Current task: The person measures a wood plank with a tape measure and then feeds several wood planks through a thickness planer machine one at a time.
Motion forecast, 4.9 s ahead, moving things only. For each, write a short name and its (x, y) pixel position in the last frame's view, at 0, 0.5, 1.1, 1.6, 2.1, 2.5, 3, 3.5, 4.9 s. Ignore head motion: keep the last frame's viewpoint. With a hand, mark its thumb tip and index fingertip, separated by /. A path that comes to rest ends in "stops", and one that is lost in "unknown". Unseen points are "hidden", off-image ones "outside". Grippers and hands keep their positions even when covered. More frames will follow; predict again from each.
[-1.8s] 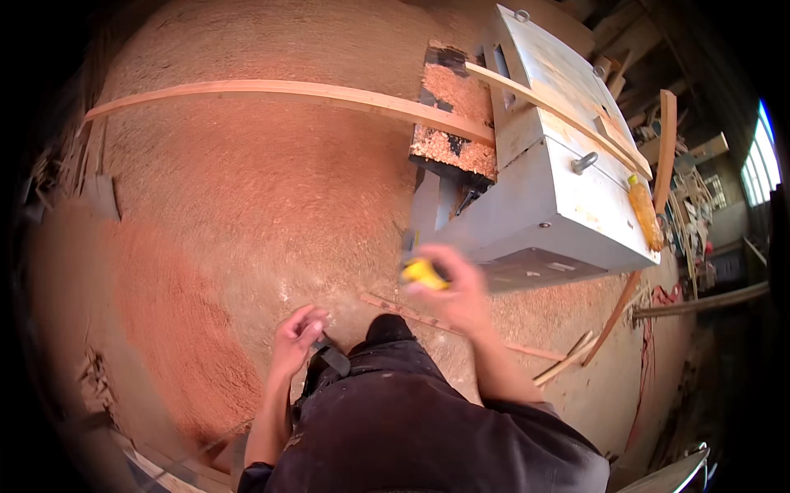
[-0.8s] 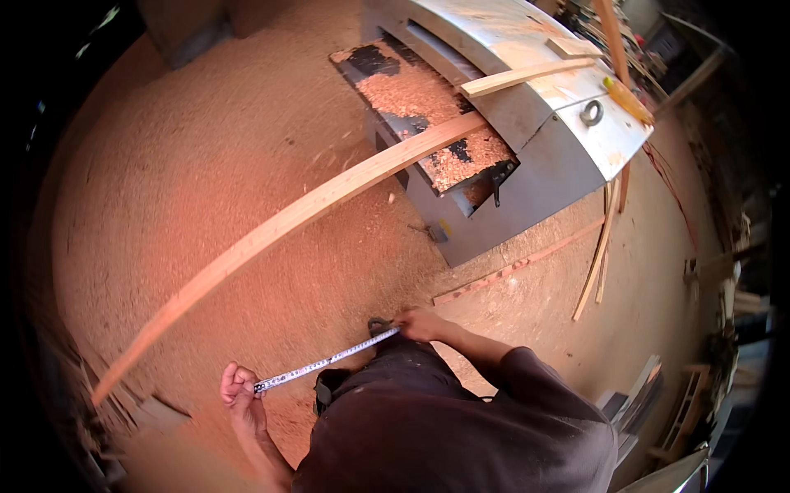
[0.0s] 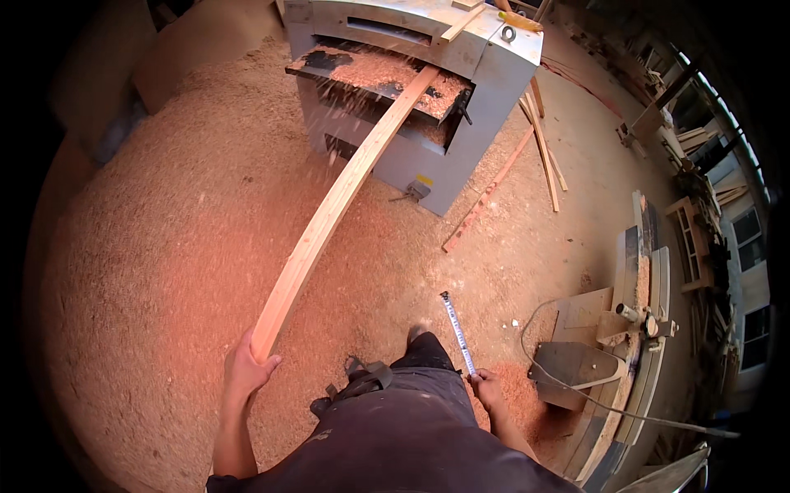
yellow tape measure: (474, 373) (475, 380) (458, 411) (418, 400) (435, 410) (373, 419) (339, 413) (338, 412) (346, 420)
long wood plank: (306, 253) (330, 317) (306, 346) (299, 433) (302, 437) (302, 441) (306, 453) (306, 453) (317, 409)
left hand: (279, 359)/(256, 332) (324, 433)/(298, 418) outside/(276, 484) outside outside outside outside outside outside
right hand: (473, 375)/(470, 381) (474, 379)/(471, 387) (457, 410)/(452, 416) (418, 402)/(422, 401) (437, 410)/(441, 409) (374, 420)/(378, 417) (341, 418)/(336, 412) (338, 415)/(328, 406) (337, 398)/(331, 404)

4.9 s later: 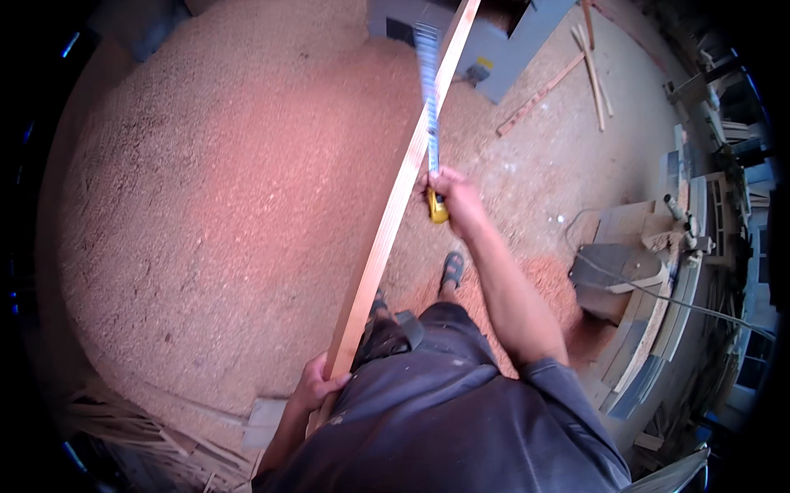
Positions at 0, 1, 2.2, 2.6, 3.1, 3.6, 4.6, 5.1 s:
yellow tape measure: (437, 205) (458, 244) (623, 115) (642, 91) (668, 94) (666, 113) (717, 145) (694, 170)
long wood plank: (397, 203) (428, 170) (576, 130) (590, 109) (617, 105) (634, 121) (683, 164) (682, 163)
left hand: (348, 376)/(346, 357) (335, 347)/(317, 328) (500, 149)/(489, 148) (533, 99)/(522, 97) (633, 90)/(627, 91) (661, 101)/(659, 106) (707, 148)/(712, 163) (693, 158)/(688, 163)
right hand: (432, 174)/(424, 181) (437, 218)/(427, 219) (605, 122)/(601, 119) (628, 97)/(624, 95) (662, 105)/(659, 102) (657, 124)/(654, 122) (714, 164)/(710, 161) (685, 181)/(683, 181)

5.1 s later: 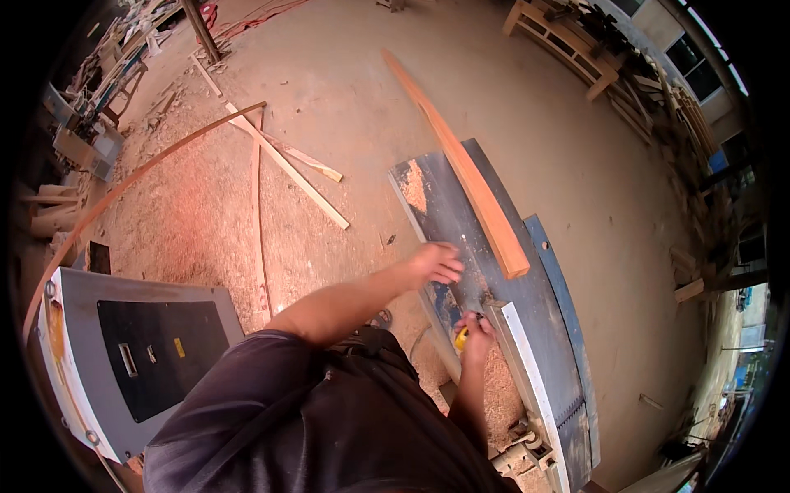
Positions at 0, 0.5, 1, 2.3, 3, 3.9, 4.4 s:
yellow tape measure: (463, 335) (476, 268) (480, 259) stops
long wood plank: (123, 184) (123, 184) (123, 184) (77, 155) (74, 154) (95, 156) (97, 130)
left hand: (454, 250)/(457, 251) (277, 258)/(285, 258) (114, 233)/(122, 233) (69, 152)/(68, 165) (80, 164)/(81, 164) (101, 147)/(102, 151) (109, 133)/(111, 135)
right hand: (471, 314)/(469, 312) (473, 265)/(480, 253) (366, 225)/(366, 206) (186, 129)/(186, 129) (160, 96)/(159, 102) (157, 91)/(160, 91) (132, 99)/(135, 98)

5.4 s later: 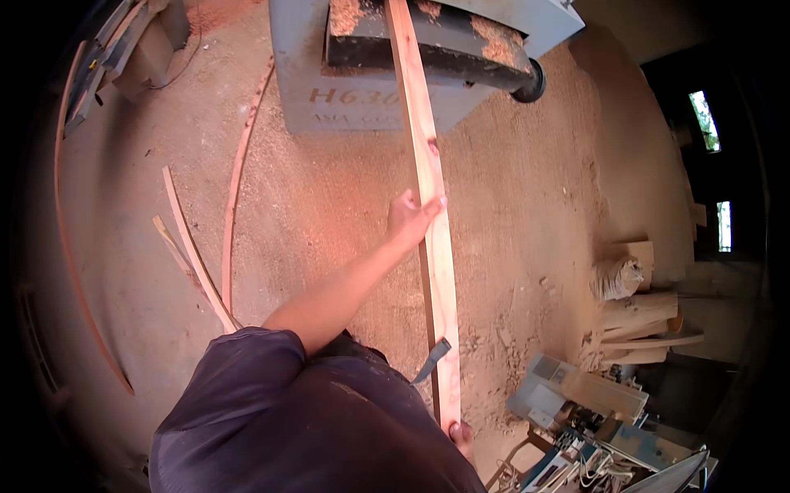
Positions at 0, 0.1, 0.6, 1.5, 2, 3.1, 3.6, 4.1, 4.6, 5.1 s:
long wood plank: (434, 228) (437, 226) (433, 254) (430, 284) (431, 254) (431, 310) (428, 347) (428, 310) (433, 259) (416, 224)
left hand: (442, 202)/(430, 203) (442, 192)/(432, 193) (445, 274)/(437, 268) (443, 316)/(435, 299) (387, 310)/(386, 304) (224, 354)/(222, 351) (225, 346)/(218, 336) (234, 348)/(225, 336) (233, 361)/(228, 353) (236, 369)/(233, 362)
right hand: (453, 427)/(444, 426) (456, 420)/(445, 421) (448, 395)/(441, 398) (421, 427)/(445, 422) (423, 412)/(446, 410) (421, 415)/(447, 410) (419, 434)/(445, 430) (420, 429)/(443, 423) (425, 408)/(454, 395) (422, 392)/(454, 378)

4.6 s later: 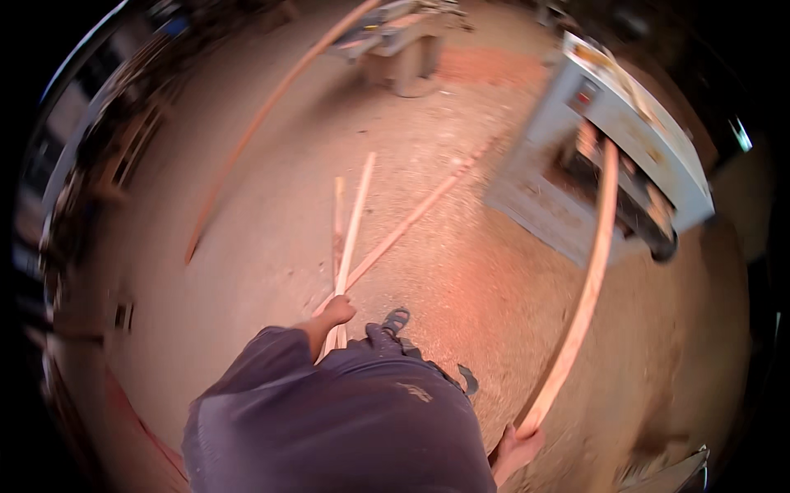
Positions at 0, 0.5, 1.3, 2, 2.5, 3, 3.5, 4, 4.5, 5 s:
long wood plank: (588, 302) (593, 270) (569, 322) (564, 331) (562, 325) (568, 317) (575, 308) (577, 305) (587, 285) (591, 261)
left hand: (349, 310)/(346, 303) (350, 315)/(348, 310) (360, 307)/(357, 298) (362, 305)/(357, 294) (362, 303)/(358, 291) (362, 300)/(358, 291) (352, 310)/(348, 300) (353, 309)/(349, 299) (367, 305)/(364, 297) (372, 299)/(368, 291)
right hand: (508, 428)/(537, 428) (520, 409)/(547, 411) (485, 446)/(516, 446) (479, 453)/(508, 453) (476, 453)/(500, 456) (478, 453)/(501, 456) (484, 447)/(507, 448) (501, 428)/(533, 425) (516, 409)/(547, 403) (533, 389)/(561, 380)

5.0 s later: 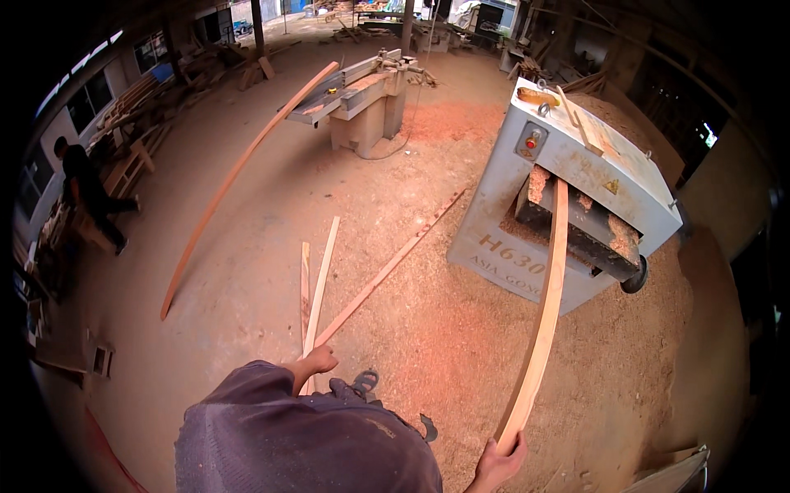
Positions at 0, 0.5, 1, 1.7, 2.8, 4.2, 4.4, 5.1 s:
long wood plank: (547, 314) (553, 310) (557, 315) (563, 292) (567, 260) (571, 244) (571, 242) (578, 275)
left hand: (333, 361)/(330, 353) (336, 360)/(333, 353) (335, 359)/(331, 351) (332, 362)/(330, 356) (330, 357)/(327, 350) (308, 267)/(306, 267) (325, 231)/(320, 230) (333, 216)/(330, 215)
right hand: (492, 444)/(522, 434) (507, 424)/(536, 414) (520, 403)/(546, 392) (535, 372)/(558, 363) (552, 336)/(576, 328) (571, 294)/(571, 305) (573, 286)/(572, 299) (564, 341)/(558, 341)

